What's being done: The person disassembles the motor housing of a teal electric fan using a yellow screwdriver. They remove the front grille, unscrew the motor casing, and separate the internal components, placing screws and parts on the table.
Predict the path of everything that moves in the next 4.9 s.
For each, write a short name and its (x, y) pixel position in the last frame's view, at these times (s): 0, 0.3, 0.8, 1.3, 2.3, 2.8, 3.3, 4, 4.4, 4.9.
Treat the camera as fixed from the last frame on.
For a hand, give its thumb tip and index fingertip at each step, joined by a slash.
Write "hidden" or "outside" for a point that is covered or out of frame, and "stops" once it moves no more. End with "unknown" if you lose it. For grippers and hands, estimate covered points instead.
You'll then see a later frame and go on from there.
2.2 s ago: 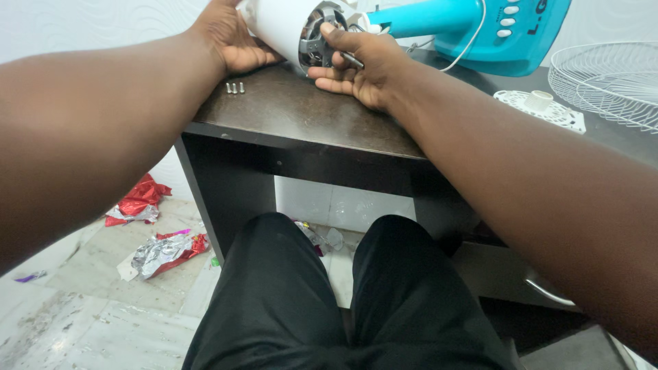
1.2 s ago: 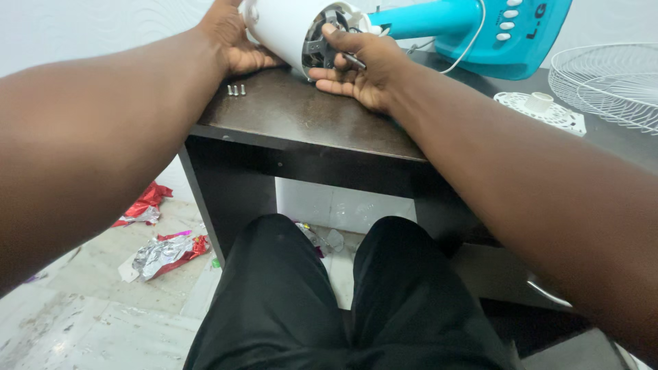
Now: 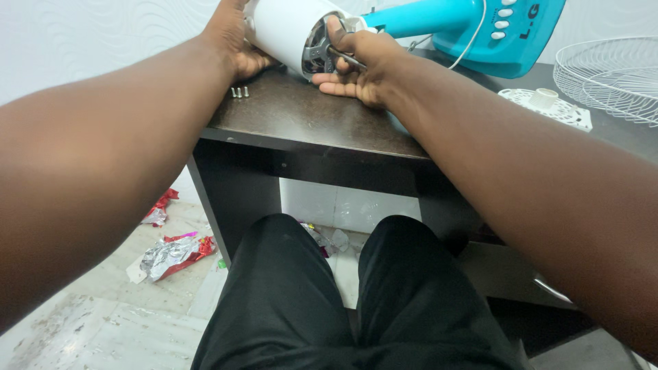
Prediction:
white plastic motor cover: (285, 29) (289, 30) (289, 28) (287, 30) (286, 32) (284, 30) (284, 30) (236, 20) (209, 17) (251, 15)
left hand: outside/(275, 6) outside/(270, 5) outside/(258, 2) outside/(267, 10) outside/(252, 18) outside/(245, 32) outside/(254, 23) outside outside/(169, 0) outside
right hand: (331, 27)/(337, 48) (330, 26)/(336, 50) (331, 20)/(339, 46) (326, 37)/(327, 49) (324, 38)/(324, 52) (327, 39)/(328, 51) (327, 41)/(328, 56) (327, 46)/(331, 54) (320, 45)/(334, 58) (337, 30)/(356, 44)

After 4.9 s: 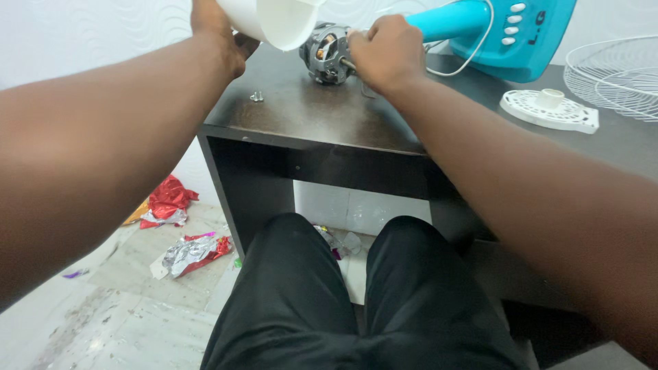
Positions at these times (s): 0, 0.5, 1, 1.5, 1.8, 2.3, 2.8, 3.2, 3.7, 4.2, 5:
white plastic motor cover: (269, 18) (391, 13) (526, 9) (646, 7) outside (643, 56) (624, 57) stops
metal fan motor: (329, 53) (354, 30) (354, 30) (354, 30) (354, 30) (354, 30) (354, 30) (354, 30) (343, 51) (334, 48) (329, 49)
yellow screwdriver: hidden (447, 95) (447, 95) (447, 95) (447, 95) (447, 95) (447, 95) (429, 88) (425, 59) (404, 25) (397, 47)
left hand: outside/(231, 2) outside outside/(461, 7) outside/(560, 3) outside/(576, 4) (536, 7)/(514, 11) outside outside/(303, 1) (323, 22)/(306, 50) (314, 21)/(301, 25) (320, 45)/(308, 32)
right hand: (350, 32)/(369, 45) outside/(414, 1) outside/(565, 0) outside outside outside outside (434, 91)/(445, 85) (423, 64)/(421, 70) (403, 32)/(404, 55) (392, 24)/(378, 39)

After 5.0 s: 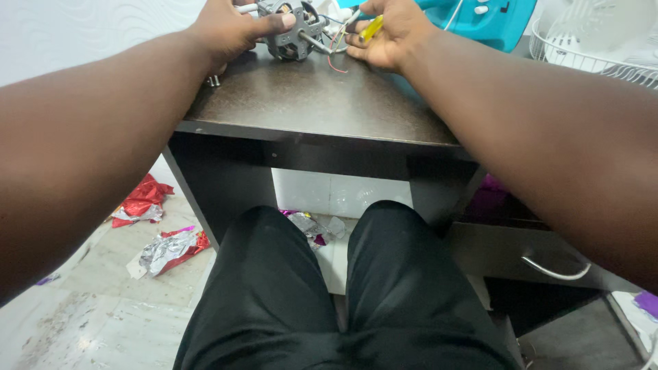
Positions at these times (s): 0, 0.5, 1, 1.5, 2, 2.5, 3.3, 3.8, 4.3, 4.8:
metal fan motor: (289, 29) (279, 28) (268, 29) (261, 28) (250, 28) (248, 26) (247, 20) (258, 20) (257, 19) (235, 13)
yellow screwdriver: (371, 29) (387, 29) (376, 38) (367, 6) (364, 6) (371, 6) (323, 23) (339, 16) (359, 8) (350, 11)
left hand: (286, 27)/(274, 14) (271, 24)/outside (271, 30)/(248, 26) (284, 62)/outside (276, 55)/(271, 4) (260, 47)/(241, 5) (272, 45)/outside outside (229, 3)/(224, 4) outside/(192, 1)
right hand: (363, 3)/(350, 20) outside/(368, 8) (348, 16)/(346, 20) (334, 30)/(352, 25) (338, 29)/(357, 20) (345, 34)/(363, 22) (305, 51)/(332, 45) (318, 50)/(347, 42) (336, 31)/(357, 30) (332, 30)/(352, 34)

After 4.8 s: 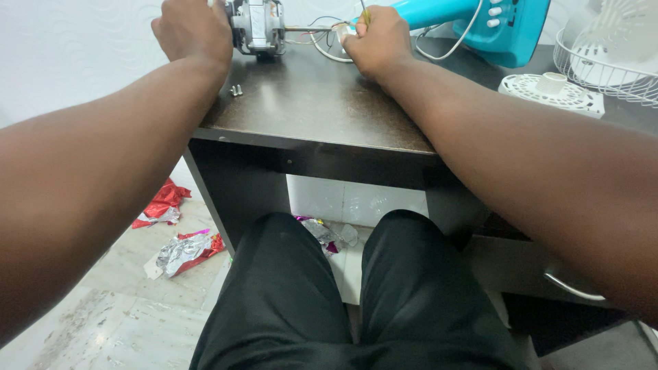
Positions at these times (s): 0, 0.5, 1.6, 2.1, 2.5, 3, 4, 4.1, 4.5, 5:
metal fan motor: (256, 26) (254, 28) (272, 31) (267, 32) (263, 30) (260, 32) (303, 32) (301, 32) (309, 33) (302, 35)
yellow screwdriver: (366, 17) (356, 20) (352, 23) (345, 24) (356, 16) (360, 12) (327, 12) (324, 12) (337, 12) (338, 10)
left hand: (221, 3)/(211, 10) (210, 1)/(198, 2) (254, 17)/(238, 5) (241, 14)/(233, 9) (232, 7)/(228, 8) (229, 5)/(221, 9) (285, 23)/(263, 24) (287, 22)/(268, 31) (302, 33)/(275, 15) (300, 76)/(289, 26)
right hand: (347, 37)/(367, 40) (335, 41)/(359, 43) (335, 42)/(354, 44) (336, 49)/(352, 41) (342, 39)/(355, 27) (342, 41)/(356, 26) (307, 50)/(330, 21) (301, 54)/(319, 10) (315, 50)/(341, 29) (321, 46)/(344, 24)

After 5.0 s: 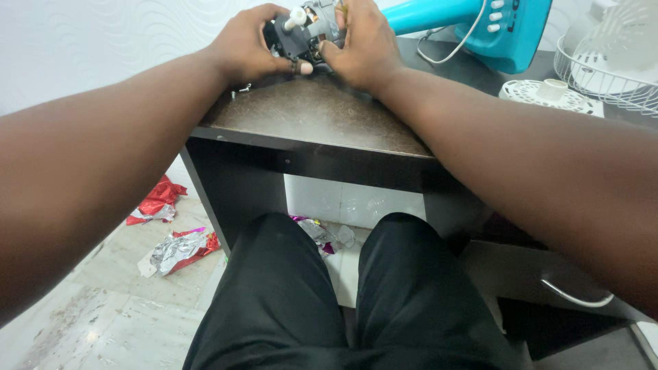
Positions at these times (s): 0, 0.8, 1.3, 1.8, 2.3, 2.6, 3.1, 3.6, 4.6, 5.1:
metal fan motor: (306, 35) (305, 31) (301, 30) (312, 33) (315, 31) (316, 34) (324, 32) (326, 31) stops
yellow screwdriver: (342, 10) (346, 12) (349, 13) (357, 26) (365, 38) (372, 20) (386, 15) (380, 18) (366, 25) (376, 28)
left hand: (303, 75)/(293, 25) (307, 39)/(290, 13) (308, 41)/(293, 20) (313, 62)/(295, 22) (307, 57)/(292, 9) (304, 65)/(289, 2) (308, 49)/(296, 23) (300, 49)/(288, 22) (291, 26)/(282, 19) (305, 44)/(288, 12)
right hand: (325, 46)/(348, 24) (331, 26)/(342, 29) (317, 16)/(329, 12) (345, 9)/(348, 27) (336, 6)/(336, 17) (339, 8)/(351, 33) (357, 14)/(383, 27) (361, 14)/(375, 9) (379, 26)/(382, 44) (387, 18)/(388, 33)

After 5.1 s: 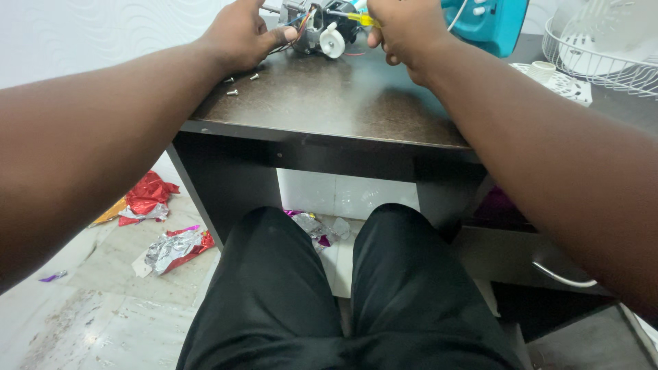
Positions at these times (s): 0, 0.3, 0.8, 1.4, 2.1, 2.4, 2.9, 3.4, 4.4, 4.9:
yellow screwdriver: (363, 18) (362, 19) (353, 15) (354, 19) (358, 24) (353, 21) (347, 11) (341, 15) stops
left hand: (293, 36)/(275, 4) (290, 32)/outside (291, 30)/(281, 1) (290, 28)/(282, 4) (285, 27)/(284, 18) (284, 19)/(295, 14) (281, 23)/(294, 17) (280, 21)/(292, 16) (280, 22)/(290, 16) (284, 22)/(298, 15)
right hand: (374, 9)/(375, 24) (374, 8)/(374, 28) (357, 12)/(368, 29) (358, 13)/(366, 26) (352, 15)/(355, 43) (352, 8)/(353, 43) (341, 22)/(359, 15) (352, 7)/(361, 31) (351, 18)/(365, 18) (351, 10)/(357, 6)

